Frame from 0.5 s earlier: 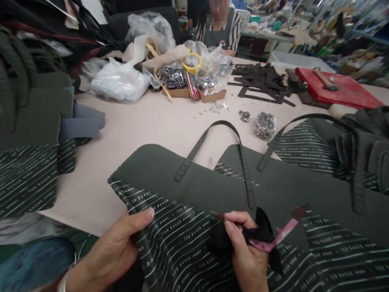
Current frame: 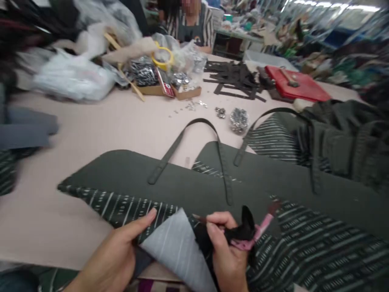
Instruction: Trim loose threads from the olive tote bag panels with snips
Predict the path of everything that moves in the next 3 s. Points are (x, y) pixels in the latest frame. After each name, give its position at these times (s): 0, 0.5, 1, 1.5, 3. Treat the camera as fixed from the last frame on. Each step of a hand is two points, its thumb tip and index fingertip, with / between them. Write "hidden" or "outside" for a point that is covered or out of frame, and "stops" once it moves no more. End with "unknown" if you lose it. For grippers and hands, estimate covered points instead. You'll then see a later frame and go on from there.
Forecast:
snips with black cloth and pink strip: (240, 234) (228, 233) (225, 236) stops
olive tote panel with striped lining: (171, 222) (169, 214) (168, 215) (169, 215) (172, 217)
right hand: (209, 224)/(205, 223) (203, 224)/(200, 226) (201, 225)/(197, 229) (200, 225)/(196, 230) (198, 224)/(193, 229)

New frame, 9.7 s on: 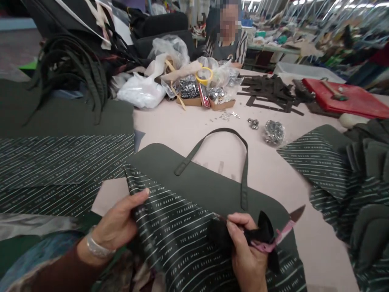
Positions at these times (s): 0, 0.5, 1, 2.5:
olive tote panel with striped lining: (204, 215) (205, 209) (206, 204) (206, 206)
left hand: (151, 191)/(153, 193) (178, 200)/(182, 193) (183, 204)/(188, 215) (183, 204)/(188, 208)
right hand: (230, 222)/(229, 222) (224, 220)/(223, 222) (224, 221)/(222, 221) (225, 222)/(222, 227)

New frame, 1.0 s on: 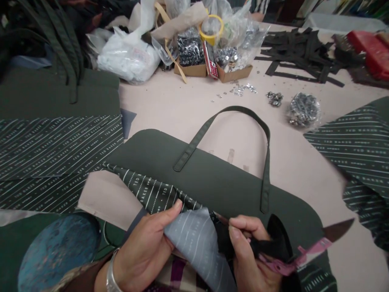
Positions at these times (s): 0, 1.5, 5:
snips with black cloth and pink strip: (270, 247) (275, 255) hidden
olive tote panel with striped lining: (213, 211) (209, 215) (70, 125)
left hand: (183, 201)/(189, 218) (183, 203)/(189, 208) (193, 157)/(185, 145)
right hand: (235, 226)/(232, 226) (237, 230)/(233, 236) outside

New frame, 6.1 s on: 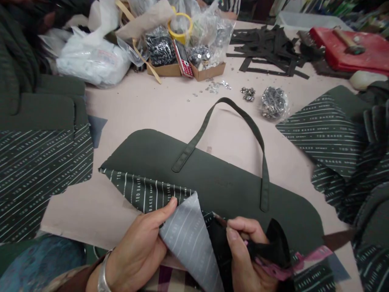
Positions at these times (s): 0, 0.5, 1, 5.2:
olive tote panel with striped lining: (213, 211) (211, 212) (208, 213) (42, 107)
olive tote panel with striped lining: (376, 255) (376, 255) (376, 255) (264, 199)
left hand: (178, 197)/(185, 199) (181, 199)/(186, 206) (180, 201)/(186, 204) (212, 135)/(194, 137)
right hand: (234, 227)/(229, 229) (231, 227)/(226, 229) (225, 225)/(222, 228) unknown

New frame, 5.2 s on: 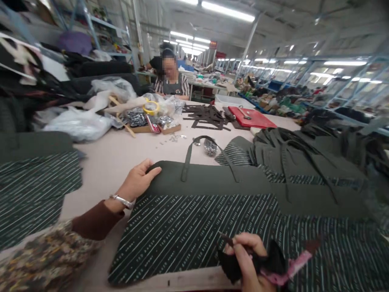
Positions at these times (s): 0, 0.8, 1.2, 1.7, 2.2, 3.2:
snips with black cloth and pink strip: hidden (196, 215) (205, 218) (195, 210) (193, 214) (195, 217)
olive tote panel with striped lining: (204, 207) (167, 215) (169, 214) (160, 214) (159, 217) (158, 219)
left hand: (166, 170)/(156, 173) (123, 230)/(127, 223) (138, 212)/(140, 205) (143, 213)/(145, 211) (142, 214)/(147, 215) (141, 213)/(148, 213)

